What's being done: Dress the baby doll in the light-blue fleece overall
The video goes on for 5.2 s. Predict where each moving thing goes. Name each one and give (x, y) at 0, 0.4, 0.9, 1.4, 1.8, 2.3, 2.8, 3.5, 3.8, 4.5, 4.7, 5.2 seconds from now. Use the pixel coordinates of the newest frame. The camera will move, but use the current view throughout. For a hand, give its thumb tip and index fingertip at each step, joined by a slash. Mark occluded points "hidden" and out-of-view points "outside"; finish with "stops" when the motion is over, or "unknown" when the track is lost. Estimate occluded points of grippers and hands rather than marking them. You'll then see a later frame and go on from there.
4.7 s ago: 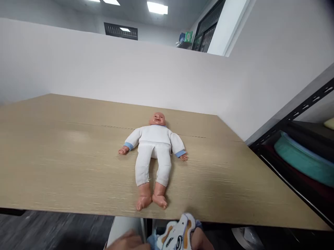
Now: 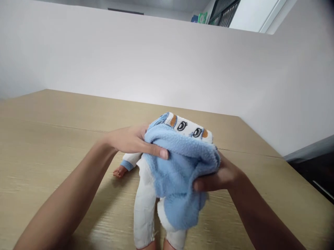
light-blue fleece overall: (181, 167) (179, 181) (168, 245) (164, 245) (165, 207) (161, 249) (160, 241) (161, 206) (168, 218) (180, 223) (185, 219) (185, 221)
left hand: (173, 159)/(176, 144) (164, 214)/(186, 181) outside/(171, 211) outside/(147, 237) (148, 207)/(149, 195) outside/(147, 236) (147, 248)/(147, 233) (135, 206)/(143, 188) (139, 211)/(142, 176) (192, 214)/(196, 204) (179, 229)/(182, 213) (185, 228)/(189, 222)
right hand: (196, 192)/(172, 152) (192, 207)/(165, 175) outside/(156, 226) outside/(174, 241) (170, 203)/(171, 199) outside (164, 242)/(161, 216) (165, 212)/(160, 188) (179, 218)/(172, 188) (203, 222)/(192, 215) (204, 189)/(188, 184) (200, 198)/(187, 195)

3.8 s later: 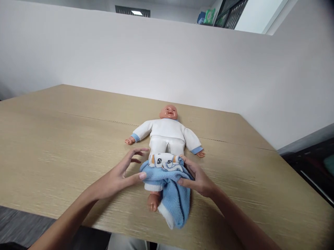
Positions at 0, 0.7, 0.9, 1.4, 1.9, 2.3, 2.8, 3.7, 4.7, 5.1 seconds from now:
light-blue fleece overall: (168, 181) (177, 183) (181, 182) (181, 183) (180, 181) (179, 178) (177, 173) (182, 193) (180, 191) (178, 182)
left hand: (147, 172)/(149, 152) (186, 173)/(190, 171) (176, 183)/(179, 177) (181, 183)/(184, 182) (175, 190)/(194, 177) (175, 182)/(183, 180) (176, 177)/(192, 168) (176, 189)/(179, 175) (175, 187)/(178, 171) (174, 184)/(179, 166)
right hand: (177, 182)/(172, 163) (195, 183)/(188, 183) (197, 162)/(185, 162) (194, 168)/(184, 170) (193, 169)/(185, 172) (198, 181)/(186, 178) (196, 193)/(178, 168) (187, 207)/(194, 200) (182, 201)/(184, 188) (184, 190)/(191, 173)

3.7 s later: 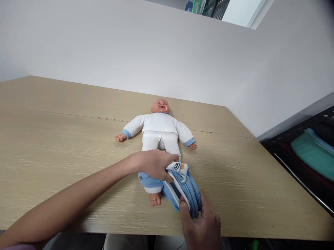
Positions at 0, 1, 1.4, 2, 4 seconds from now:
light-blue fleece overall: (177, 185) (175, 183) (173, 175) (167, 173) (158, 159)
baby doll in white clothes: (160, 134) (161, 136) (161, 136) (159, 134) (159, 143)
left hand: (172, 182)/(173, 168) (170, 180)/(173, 164) (170, 177)/(174, 159) (162, 181)/(164, 166) unknown
right hand: (182, 197)/(189, 189) (177, 192)/(179, 179) (180, 182)/(185, 165) (180, 187)/(178, 173) (175, 136)/(172, 136)

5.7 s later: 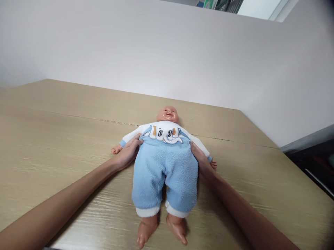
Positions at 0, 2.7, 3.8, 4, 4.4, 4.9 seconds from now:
light-blue fleece overall: (165, 165) (164, 174) (163, 164) (160, 163) (163, 169) (163, 166)
left hand: (145, 142)/(148, 140) (145, 141)/(142, 144) (147, 135)/(146, 138) (149, 135)/(150, 136) (146, 136)/(146, 140) (142, 131)/(141, 132)
right hand: (189, 143)/(182, 140) (189, 150)/(188, 152) (186, 144)/(181, 143) (185, 144)/(181, 142) (186, 147)/(188, 153) (178, 130)/(181, 132)

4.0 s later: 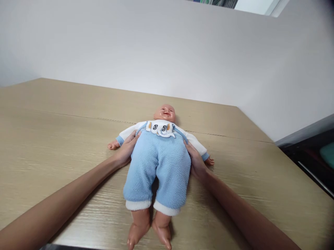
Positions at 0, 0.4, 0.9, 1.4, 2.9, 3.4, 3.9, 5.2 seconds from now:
light-blue fleece overall: (158, 160) (160, 165) (161, 163) (162, 165) (159, 163) (159, 160) (160, 160) (162, 163)
left hand: (146, 133)/(147, 133) (143, 134)/(144, 137) (139, 128)/(138, 130) (137, 131)/(138, 131) (138, 122)/(135, 127) unknown
right hand: (183, 141)/(178, 138) (183, 143)/(185, 149) (175, 126)/(179, 129) (139, 129)/(132, 129) (149, 128)/(154, 127) (151, 124)/(158, 126) (155, 122)/(161, 125) (161, 130)/(168, 131)

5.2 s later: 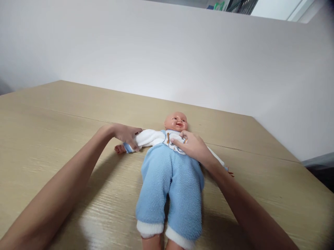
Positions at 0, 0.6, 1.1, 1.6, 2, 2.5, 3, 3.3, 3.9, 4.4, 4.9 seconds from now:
left hand: (138, 152)/(145, 140) (174, 140)/(176, 130) (203, 151)/(203, 149) (204, 151)/(204, 150) (194, 141)/(192, 139) (196, 140)/(191, 141) (191, 137)/(190, 133) (188, 135)/(189, 132) (191, 139)/(189, 137) (198, 141)/(196, 138) (203, 156)/(196, 153)
right hand: (171, 139)/(179, 141) (215, 174)/(219, 160) (220, 160)/(227, 156) (204, 151)/(200, 152) (204, 150)/(201, 151) unknown

